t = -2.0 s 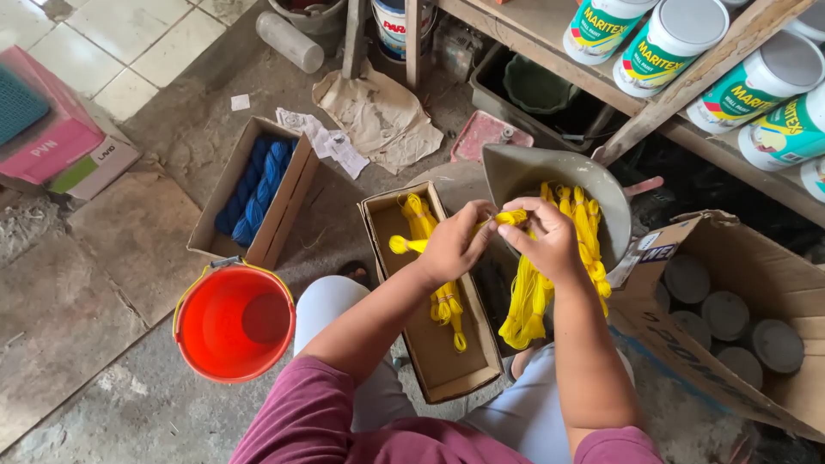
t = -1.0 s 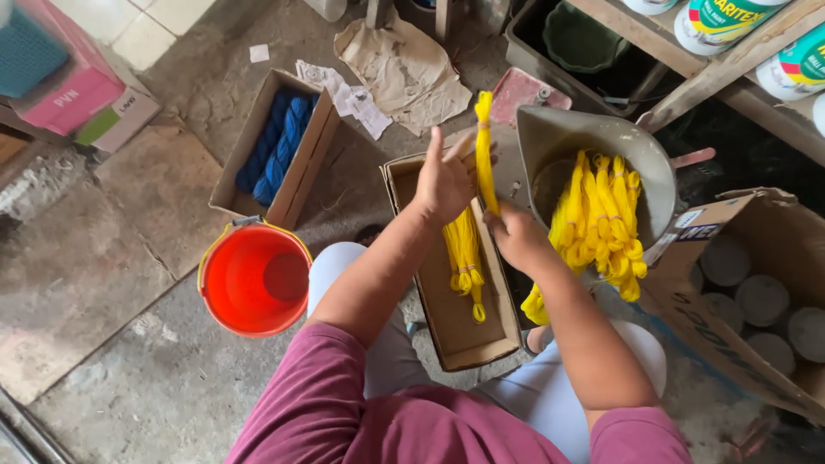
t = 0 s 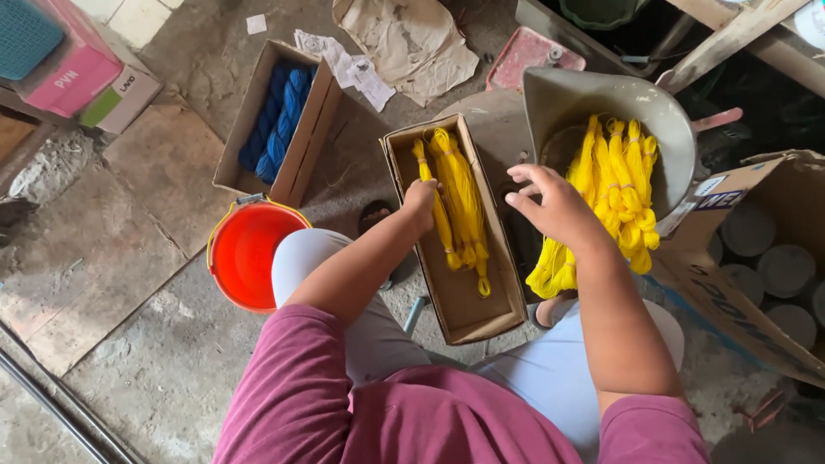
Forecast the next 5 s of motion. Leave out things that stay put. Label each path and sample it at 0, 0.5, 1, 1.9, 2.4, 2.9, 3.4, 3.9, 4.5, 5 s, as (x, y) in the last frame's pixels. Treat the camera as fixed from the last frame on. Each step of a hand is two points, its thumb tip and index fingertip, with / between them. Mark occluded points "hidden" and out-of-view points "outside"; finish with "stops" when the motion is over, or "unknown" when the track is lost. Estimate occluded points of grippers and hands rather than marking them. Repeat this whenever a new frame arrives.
yellow string bundle: (437, 206) (442, 207) (452, 205) (486, 177) stops
yellow string bundle: hidden hidden (618, 200) (593, 192) (530, 162) (539, 146) (544, 160) (507, 179) (473, 165) (467, 137)
left hand: (430, 180)/(428, 181) (440, 183)/(417, 165) (451, 169)/(431, 150) (565, 161)/(566, 136) (541, 149)/(552, 132) (550, 152)/(548, 133) (558, 165)/(561, 145) (534, 165)/(539, 161) (460, 106)/(464, 121) (419, 88)/(429, 101)
right hand: (511, 197)/(512, 171) (628, 165)/(633, 137) (604, 192)/(608, 177) (649, 151)/(649, 153) (568, 135)/(576, 128) (557, 137)/(561, 139) (619, 128)/(613, 134) (705, 127)/(706, 125) (558, 146)/(555, 147) (515, 168)/(521, 153)

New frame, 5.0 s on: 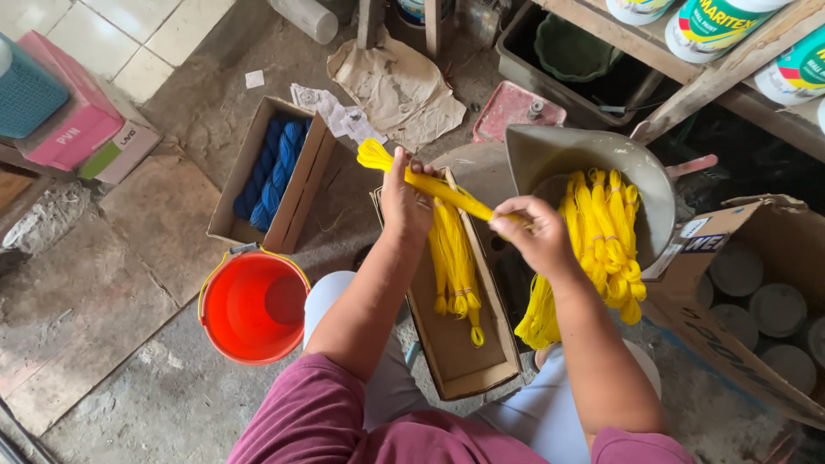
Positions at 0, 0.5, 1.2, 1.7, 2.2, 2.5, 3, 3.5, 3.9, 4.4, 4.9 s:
yellow string bundle: (445, 193) (516, 218) (494, 212) (500, 217) (487, 239) (429, 204) (429, 204) (433, 247) (459, 242) (698, 186) (546, 154)
left hand: (398, 149)/(409, 159) (481, 189)/(467, 153) (506, 215)/(499, 210) (512, 221)/(503, 215) (510, 237)/(497, 239) (445, 176)/(447, 180) (454, 182)/(448, 188) (482, 239)/(472, 237) (482, 252)/(471, 243) (383, 158)/(412, 156) (388, 163)/(431, 162)
right hand: (492, 223)/(497, 208) (562, 196)/(557, 193) (502, 206)/(512, 202) (519, 207)/(522, 210) (611, 181)/(610, 185) (531, 220)/(526, 211) (436, 263)/(427, 254) (490, 243)/(474, 201) (496, 255)/(495, 242) (546, 200)/(532, 212) (490, 224)/(492, 220)

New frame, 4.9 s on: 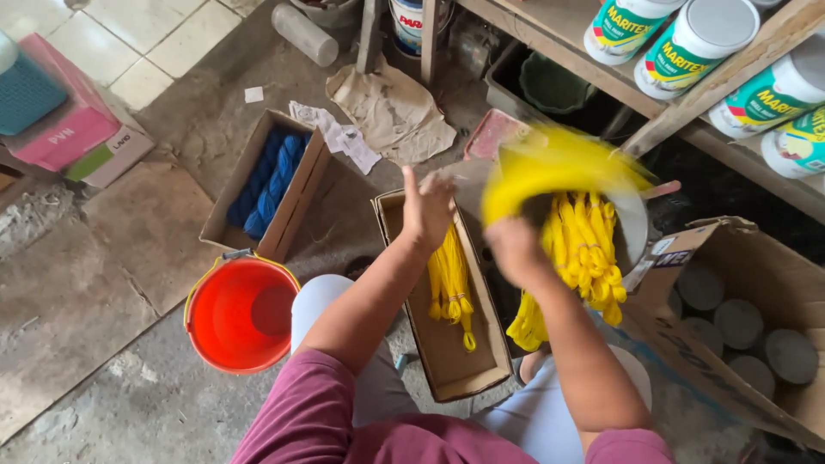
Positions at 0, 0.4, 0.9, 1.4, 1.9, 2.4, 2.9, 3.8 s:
yellow string bundle: (541, 168) (498, 189) (469, 193) (470, 258) (535, 185) (479, 210) (454, 218) (412, 209)
left hand: (399, 169)/(435, 173) (465, 179)/(482, 190) (477, 194)/(477, 210) (482, 263)/(469, 273) (465, 202)/(440, 150) (458, 176)/(466, 154) (469, 191)/(470, 202) (420, 166)/(413, 188)
right hand: (490, 231)/(491, 228) (493, 223)/(485, 240) (466, 235)/(465, 244) (495, 263)/(480, 256) (537, 213)/(534, 212) (477, 231)/(471, 235) (457, 262)/(458, 243) (443, 285)/(448, 282)

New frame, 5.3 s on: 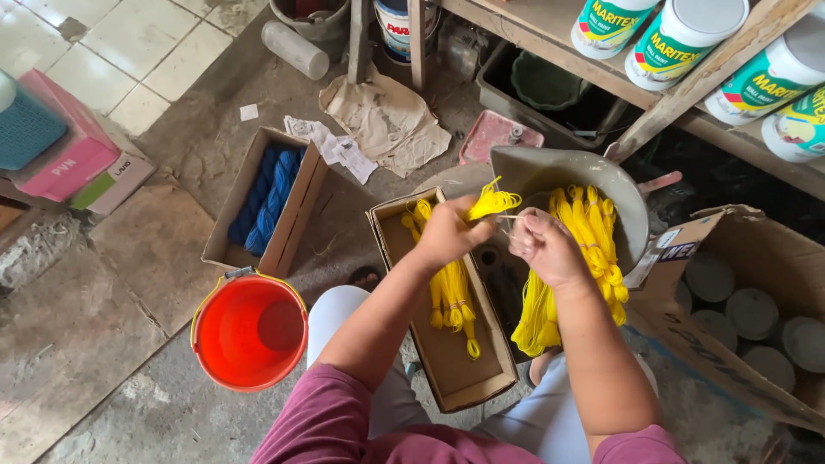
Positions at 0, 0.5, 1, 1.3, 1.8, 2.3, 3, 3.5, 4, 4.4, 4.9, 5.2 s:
yellow string bundle: (467, 222) (474, 219) (474, 233) (469, 231) (464, 231) (467, 236) (480, 263) (480, 255) (475, 241) (481, 252) (486, 267) (485, 257)
thin rubber band: (508, 218) (508, 215) (538, 204) (530, 213) (535, 217) (521, 218) (513, 225) (526, 218) (520, 218) (516, 218) (517, 219) (528, 212)
left hand: (495, 225)/(491, 217) (496, 218)/(492, 214) (503, 223)/(506, 209) (507, 227)/(512, 207) (507, 229)/(511, 206) (503, 226)/(506, 208) (495, 207)/(501, 222) (500, 216)/(506, 233) (510, 233)/(511, 212) (504, 211)/(507, 210) (494, 205)/(492, 219) (503, 209)/(514, 209)
right hand: (526, 219)/(526, 231) (516, 224)/(503, 202) (528, 225)/(536, 186) (515, 230)/(526, 196) (535, 216)/(532, 198) (513, 229)/(520, 206) (513, 230)/(528, 243) (541, 218)/(557, 177) (531, 220)/(569, 169) (526, 223)/(561, 183) (549, 219)/(551, 215) (542, 209)/(571, 180)

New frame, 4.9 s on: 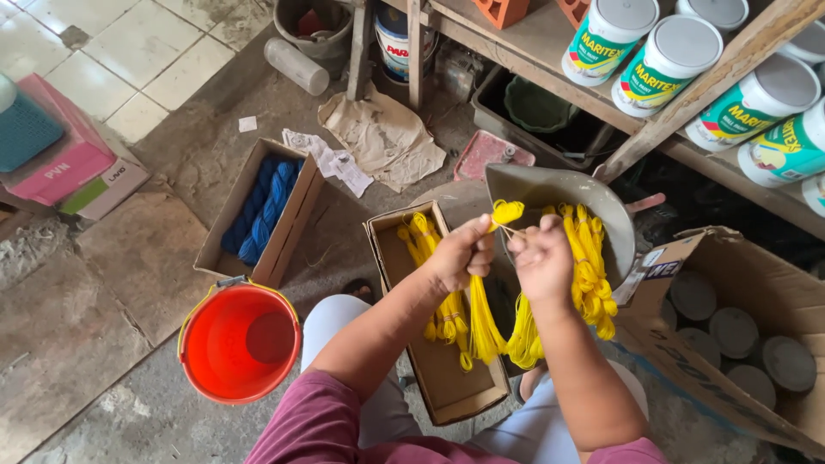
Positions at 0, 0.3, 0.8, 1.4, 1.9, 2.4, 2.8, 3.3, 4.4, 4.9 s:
yellow string bundle: (480, 277) (479, 267) (485, 240) (474, 242) (444, 224) (390, 213) (411, 223) (466, 238) (466, 232) (434, 219)
thin rubber band: (511, 231) (520, 225) (523, 217) hidden hidden hidden hidden hidden hidden hidden
left hand: (489, 216)/(486, 230) (497, 221)/(507, 221) (500, 227)/(509, 207) (503, 242)/(505, 217) (448, 196)/(449, 182) (381, 173)/(387, 183) (426, 187)/(420, 198) (505, 222)/(500, 220) (503, 221)/(496, 219) (411, 168)/(419, 191)
right hand: (540, 232)/(543, 227) (534, 222)/(561, 195) (533, 222)/(588, 180) (509, 235)/(556, 180) (501, 232)/(506, 218) (423, 315)/(419, 317) (453, 258)/(454, 249) (509, 233)/(514, 227) (541, 230)/(539, 236) (485, 264)/(513, 207)

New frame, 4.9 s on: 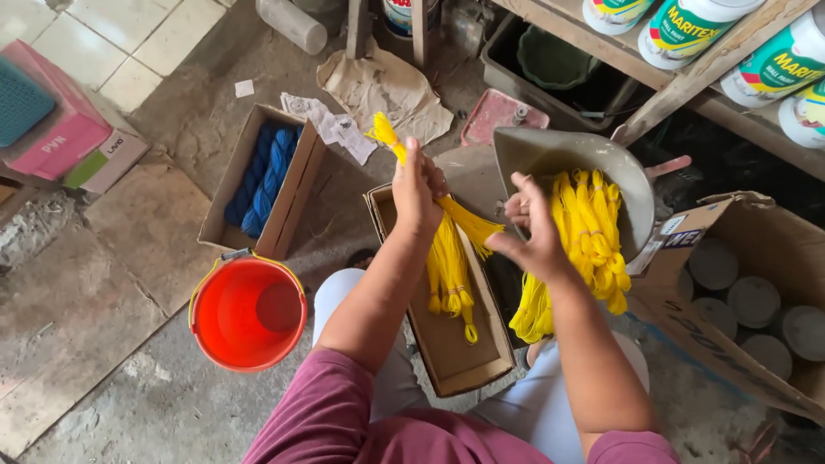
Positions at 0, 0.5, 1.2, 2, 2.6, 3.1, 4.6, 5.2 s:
yellow string bundle: (436, 193) (439, 202) (455, 238) (459, 228) (474, 228) (461, 241) (482, 235) (477, 260)
thin rubber band: hidden hidden hidden (509, 216) (529, 203) (514, 221) (534, 216) hidden
left hand: (410, 138)/(420, 163) (405, 139)/(417, 161) (483, 266)/(501, 235) (501, 206)/(495, 210) (503, 222)/(497, 207) (503, 233)/(493, 230) (498, 212)/(501, 225) (497, 206)/(506, 209)
right hand: (490, 241)/(522, 178) (466, 242)/(478, 241) (485, 260)/(495, 256) (521, 213)/(500, 196) (517, 219)/(527, 183) (507, 223)/(510, 215) (532, 222)/(561, 166) (514, 221)/(543, 182)

